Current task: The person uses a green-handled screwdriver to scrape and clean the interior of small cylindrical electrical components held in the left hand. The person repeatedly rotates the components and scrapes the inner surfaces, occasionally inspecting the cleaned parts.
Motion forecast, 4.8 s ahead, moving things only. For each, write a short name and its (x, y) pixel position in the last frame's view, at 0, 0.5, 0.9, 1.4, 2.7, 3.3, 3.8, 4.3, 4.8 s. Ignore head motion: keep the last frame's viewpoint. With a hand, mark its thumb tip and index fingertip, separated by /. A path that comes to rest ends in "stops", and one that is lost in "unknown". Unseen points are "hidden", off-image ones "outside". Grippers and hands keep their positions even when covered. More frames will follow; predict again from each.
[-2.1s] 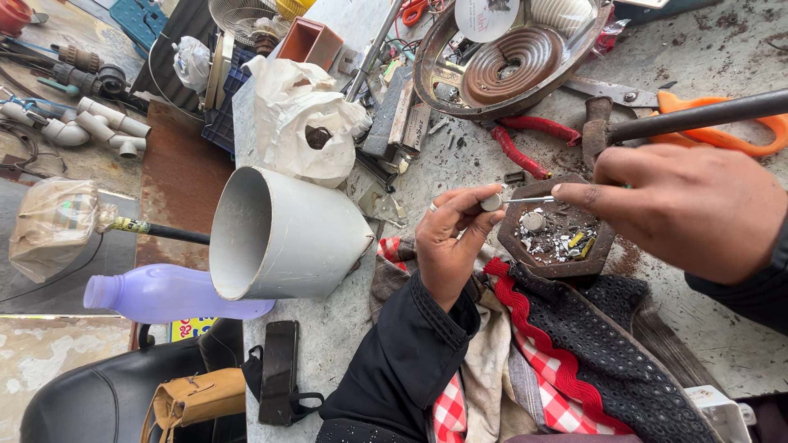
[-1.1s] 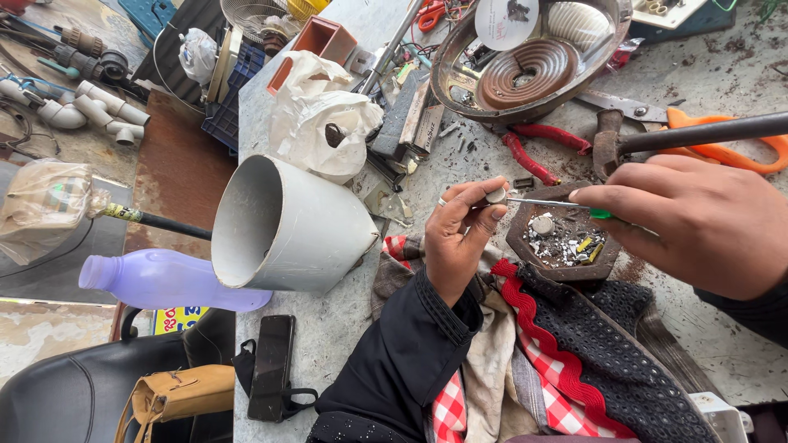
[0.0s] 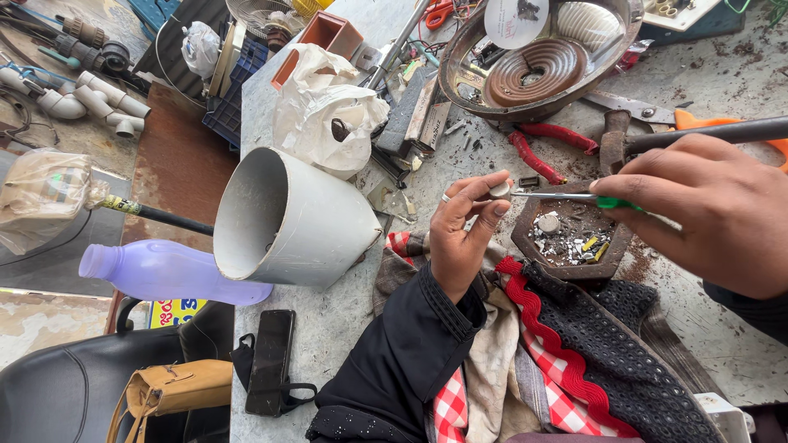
green-handled screwdriver: (595, 199) (593, 195) (592, 193) (589, 194) (596, 181) (600, 182) (603, 179) (603, 180) (613, 177)
left hand: (506, 206)/(503, 176) (506, 204)/(500, 174) (499, 201)/(501, 175) (486, 201)/(503, 189) (509, 208)/(500, 177) (511, 212)/(503, 179) (509, 213)/(501, 179) (513, 215)/(502, 184) (515, 215)/(508, 186)
right hand: (619, 218)/(601, 184) (612, 217)/(603, 183) (610, 211)/(610, 177) (609, 210)/(604, 175) (620, 196)/(607, 169) (627, 198)/(607, 169) (632, 196)/(612, 166) (622, 198)/(608, 167) (625, 195)/(621, 163)

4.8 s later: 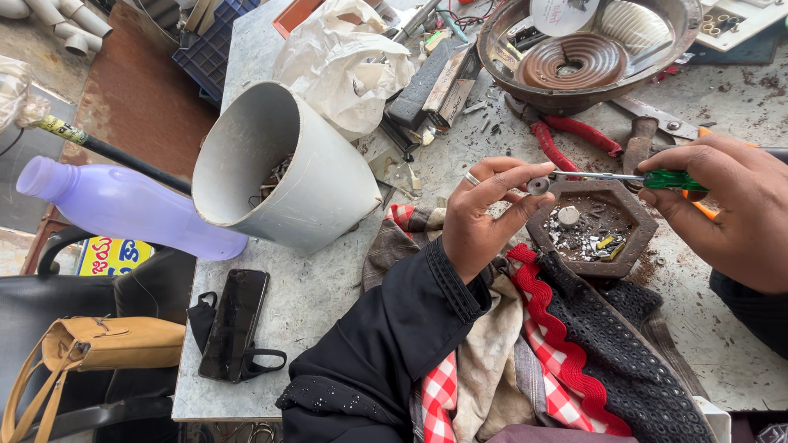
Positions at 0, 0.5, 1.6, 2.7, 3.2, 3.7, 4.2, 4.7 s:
green-handled screwdriver: (640, 178) (624, 189) (619, 200) (624, 190) (622, 192) (624, 194) (624, 193) (646, 183)
small white cylindrical component: (538, 186) (524, 168) (529, 172) stops
left hand: (545, 200)/(548, 168) (524, 186)/(525, 149) (533, 189)/(535, 159) stops
right hand: (649, 197)/(651, 166) (632, 212)/(627, 180) (634, 197)/(618, 210) (637, 208)/(624, 177) (639, 213)/(617, 180) (637, 214)/(617, 180) (637, 212)/(613, 177) (663, 201)/(646, 171)

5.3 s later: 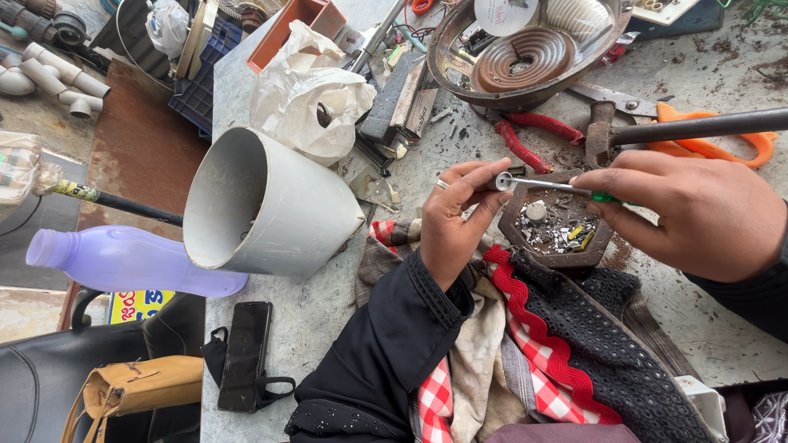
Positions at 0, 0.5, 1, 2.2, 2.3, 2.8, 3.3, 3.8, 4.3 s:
green-handled screwdriver: (589, 193) (587, 206) (594, 206) (593, 207) (593, 207) (590, 208) (589, 201) (594, 209) (595, 206)
small white cylindrical component: (504, 181) (510, 196) (496, 188) (483, 183) (485, 186) (493, 189) (504, 199) (509, 211) (512, 209)
left hand: (507, 198)/(505, 164) (509, 202)/(517, 176) (498, 193)/(496, 175) (487, 196)/(485, 170) (487, 198)/(485, 171) (500, 205)/(493, 182) (511, 208)/(512, 185) (511, 220)/(521, 191) (514, 219)/(517, 188)
right hand: (607, 217)/(581, 186) (606, 228)/(579, 194) (594, 228)/(586, 207) (599, 232)/(580, 194) (599, 232)/(580, 193) (597, 231)/(576, 195) (610, 224)/(580, 192) (601, 225)/(593, 210) (607, 218)/(601, 215)

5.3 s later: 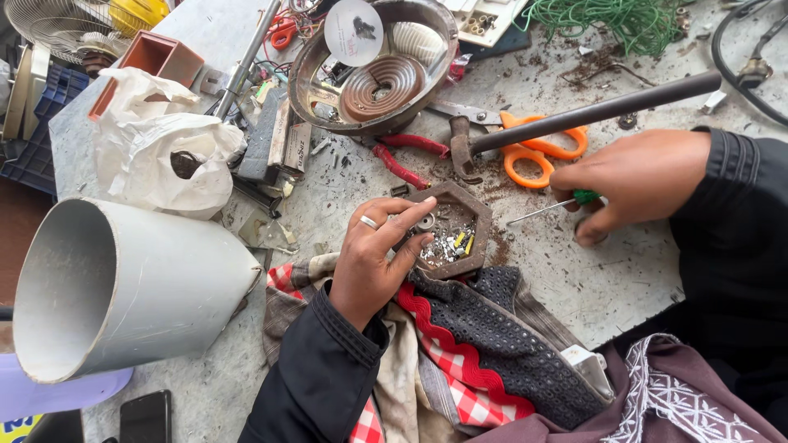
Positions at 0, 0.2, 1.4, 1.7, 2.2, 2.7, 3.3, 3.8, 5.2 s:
green-handled screwdriver: (573, 201) (564, 195) (470, 216) (438, 212) (482, 189) (463, 209) stops
small white cylindrical component: (425, 221) (433, 230) hidden hidden (441, 249) stops
larger cylindrical socket with metal rim: hidden (583, 226) (435, 243) (410, 240) (394, 234) (394, 227) (358, 216) (371, 216) (368, 215)
left hand: (429, 238)/(431, 202) (429, 247)/(441, 211) (433, 266)/(413, 224) (421, 257)/(392, 218) (411, 252)/(380, 217) (406, 244)/(380, 211) (357, 238)/(359, 193) (386, 238)/(358, 194) (363, 235)/(366, 191)
right hand: (583, 245)/(563, 197) (568, 231)/(560, 198) (439, 245)/(453, 225) (412, 240)/(423, 218) (468, 210)/(463, 181) (454, 236)/(441, 198) (455, 231)/(446, 208) (459, 222)/(450, 203) (461, 226)/(451, 203)

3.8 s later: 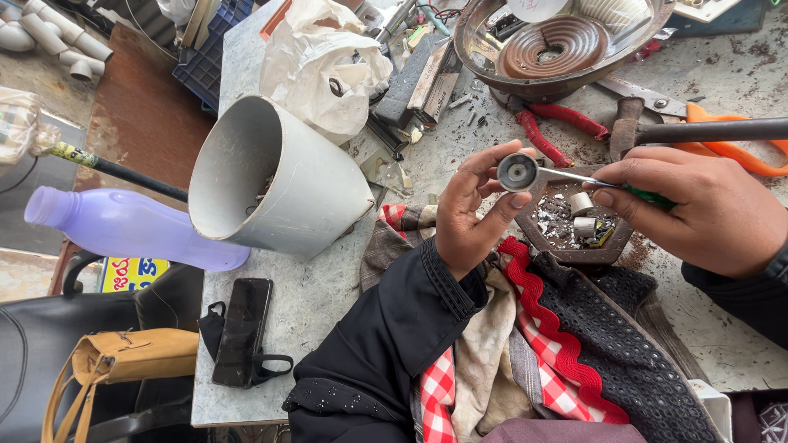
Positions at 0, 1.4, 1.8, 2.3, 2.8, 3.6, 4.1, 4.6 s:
green-handled screwdriver: (619, 188) (619, 195) (617, 193) (621, 195) (618, 198) (609, 193) (607, 196) (606, 200)
left hand: (526, 199)/(512, 147) (508, 189)/(521, 146) (511, 192)/(518, 145) (522, 196)/(525, 149) (530, 199)/(533, 156) stops
right hand: (606, 205)/(600, 183) (608, 209)/(603, 183) (609, 207)/(599, 182) (605, 209)/(601, 186) (607, 209)/(598, 190) (600, 209)/(593, 185) (603, 214)/(591, 185) (596, 213)/(584, 189)

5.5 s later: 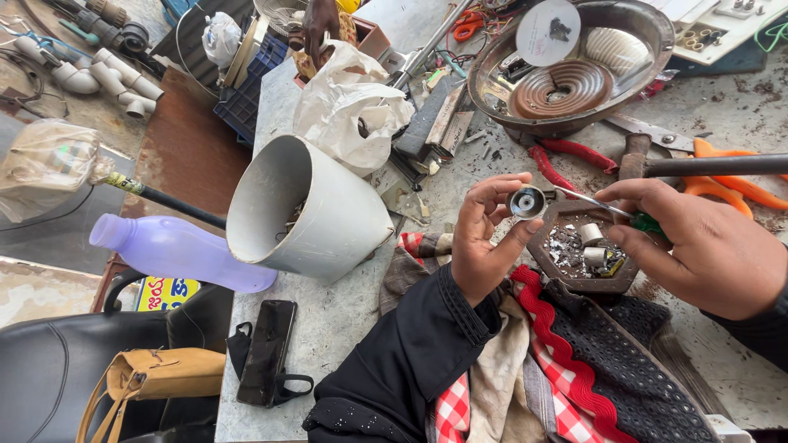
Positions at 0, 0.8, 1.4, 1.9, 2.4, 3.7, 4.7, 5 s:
green-handled screwdriver: (629, 217) (618, 239) (614, 237) (602, 245) (606, 244) (607, 238) (609, 236) (610, 229)
larger cylindrical socket with metal rim: (527, 203) (521, 205) (532, 216) (530, 217) (530, 225) (532, 218) (523, 202) (512, 188)
left hand: (537, 224)/(516, 188) (536, 219)/(509, 196) (546, 231)/(523, 214) (541, 232)/(516, 214) (546, 236)/(514, 225) (542, 238)/(518, 205) (534, 220)/(514, 189) (516, 208)/(505, 173)
right hand: (613, 240)/(612, 196) (610, 261)/(588, 213) (616, 260)/(577, 212) (612, 269)/(569, 224) (613, 267)/(571, 223) (613, 260)/(571, 217) (615, 259)/(576, 219) (614, 254)/(583, 211)

